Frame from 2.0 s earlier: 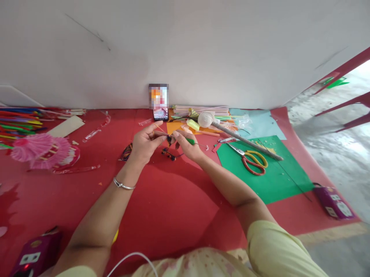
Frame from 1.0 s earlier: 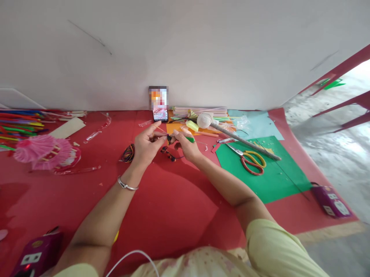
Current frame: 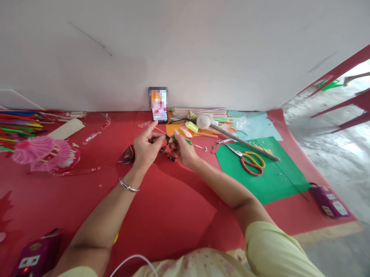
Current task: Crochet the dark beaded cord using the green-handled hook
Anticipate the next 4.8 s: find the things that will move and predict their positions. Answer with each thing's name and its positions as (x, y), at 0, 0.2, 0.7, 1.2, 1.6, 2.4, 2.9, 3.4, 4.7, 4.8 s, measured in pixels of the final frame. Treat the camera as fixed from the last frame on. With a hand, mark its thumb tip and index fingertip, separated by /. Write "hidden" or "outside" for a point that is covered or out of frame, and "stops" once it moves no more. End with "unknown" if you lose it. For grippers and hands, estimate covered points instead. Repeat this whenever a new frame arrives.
green-handled crochet hook: (187, 141) (188, 142) (187, 143) (187, 142) (187, 142) (179, 139) (184, 140) (177, 138) (190, 135) (186, 136)
left hand: (166, 136)/(158, 120) (166, 135)/(158, 120) (166, 135)/(158, 120) (166, 135)/(158, 120) (165, 135)/(158, 120) (167, 138)/(159, 122) (166, 139)/(158, 122) (166, 140)/(166, 129) stops

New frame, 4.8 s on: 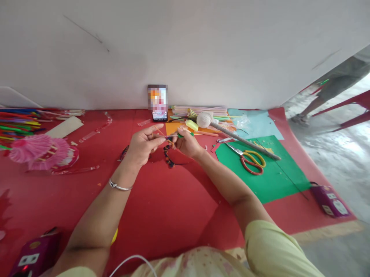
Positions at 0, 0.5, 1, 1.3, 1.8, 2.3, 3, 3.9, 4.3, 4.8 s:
green-handled crochet hook: (186, 135) (179, 135) (178, 135) (185, 142) (179, 137) (183, 139) (186, 143) (179, 151) (182, 150) (185, 146)
left hand: (168, 140)/(164, 125) (168, 139)/(163, 121) (167, 138)/(162, 122) (166, 138)/(159, 119) (170, 142)/(169, 131) (171, 144)/(169, 130) (165, 136)/(159, 123) (167, 138)/(164, 126) (165, 140)/(162, 128) (165, 142)/(163, 129)
right hand: (175, 125)/(175, 140) (177, 124)/(175, 139) (176, 123)/(174, 140) (174, 130)/(170, 142) (178, 123)/(175, 143) (174, 130)/(177, 144) (172, 135)/(170, 143) (165, 148)/(167, 141) (168, 147)/(166, 144) (170, 145)/(168, 148)

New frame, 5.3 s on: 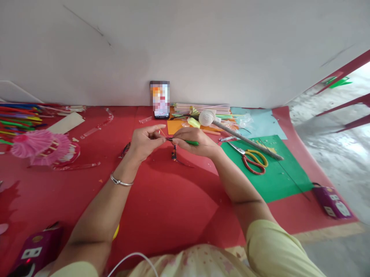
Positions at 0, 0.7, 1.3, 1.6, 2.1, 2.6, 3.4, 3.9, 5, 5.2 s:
green-handled crochet hook: (191, 142) (187, 136) (179, 132) (178, 133) (189, 135) (187, 138) (185, 137) (185, 136) (188, 139) (189, 139)
dark beaded cord: (173, 152) (170, 154) (156, 148) (156, 149) (161, 148) stops
left hand: (168, 139)/(166, 126) (169, 133)/(167, 132) (165, 129)/(161, 132) (165, 129)/(162, 131) (168, 131)/(164, 127) (165, 131)/(161, 119) (162, 133)/(162, 123) (165, 133)/(162, 124) (163, 135)/(162, 128) (163, 136)/(162, 128)
right hand: (175, 142)/(174, 147) (172, 128)/(171, 142) (168, 115)/(160, 105) (170, 134)/(163, 125) (171, 126)/(169, 139) (173, 126)/(169, 138) (178, 134)/(169, 140) (179, 131)/(168, 139) (175, 147)/(168, 136) (175, 147)/(169, 138)

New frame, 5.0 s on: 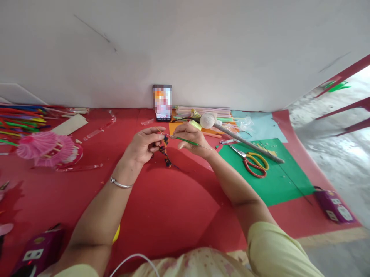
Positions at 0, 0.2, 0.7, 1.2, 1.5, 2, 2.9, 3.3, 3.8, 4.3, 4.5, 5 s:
green-handled crochet hook: (190, 142) (191, 142) (195, 140) (194, 141) (192, 136) (179, 137) (191, 140) (194, 139) (179, 136) (188, 135) (189, 136) (195, 136)
left hand: (166, 138)/(164, 131) (166, 138)/(165, 131) (166, 140)/(166, 132) (165, 140)/(166, 132) (167, 139)/(167, 130) (168, 132)/(162, 121) (164, 136)/(164, 127) (165, 140)/(167, 131) (167, 135)/(165, 123) (173, 145)/(172, 134) stops
right hand: (177, 150)/(170, 139) (178, 149)/(171, 141) (180, 146)/(174, 145) (179, 148)/(174, 145) (183, 134)/(174, 144) (184, 122)/(172, 140) (180, 145)/(172, 141) (184, 143)/(176, 147) (183, 121)/(171, 137) (183, 126)/(180, 144) (181, 131)/(181, 146) (178, 137)/(182, 148)

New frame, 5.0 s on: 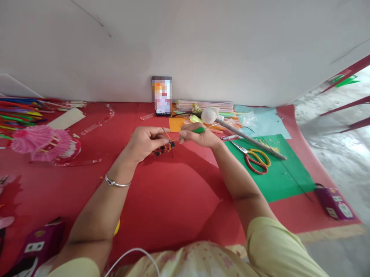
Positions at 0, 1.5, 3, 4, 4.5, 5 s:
green-handled crochet hook: (196, 131) (183, 148) (179, 134) (193, 138) stops
dark beaded cord: (164, 149) (163, 147) (171, 133) (166, 139) stops
left hand: (175, 142)/(171, 131) (169, 140)/(168, 128) (168, 130)/(166, 119) (164, 141)/(170, 131) (165, 142)/(170, 134) (167, 142)/(170, 135)
right hand: (178, 132)/(182, 144) (169, 148)/(171, 140) (180, 118)/(171, 134) (179, 146)/(174, 141) (181, 144)/(177, 145) (180, 145)/(177, 143)

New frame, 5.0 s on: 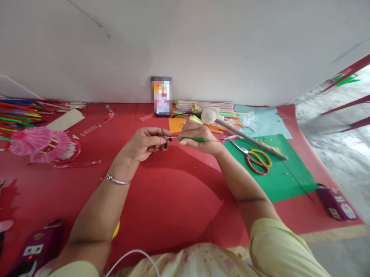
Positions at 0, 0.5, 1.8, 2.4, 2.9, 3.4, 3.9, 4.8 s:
green-handled crochet hook: (196, 139) (197, 136) (190, 134) (192, 136) (193, 138) (193, 134) (180, 131) (187, 132)
dark beaded cord: (166, 143) (166, 143) (167, 138) (167, 139) (162, 142) (167, 140) (172, 132) (170, 133)
left hand: (167, 142)/(170, 136) (167, 143)/(170, 135) (167, 136)/(168, 128) (165, 136)/(166, 127) (165, 139)/(169, 129) (171, 139)/(170, 127) (169, 132)/(167, 120) (165, 134)/(164, 119)
right hand: (180, 146)/(176, 144) (179, 139)/(180, 146) (184, 129)/(172, 140) (179, 137)/(174, 141) (176, 142)/(176, 143) (182, 128)/(175, 142) (183, 116)/(173, 134) (176, 119)/(171, 134)

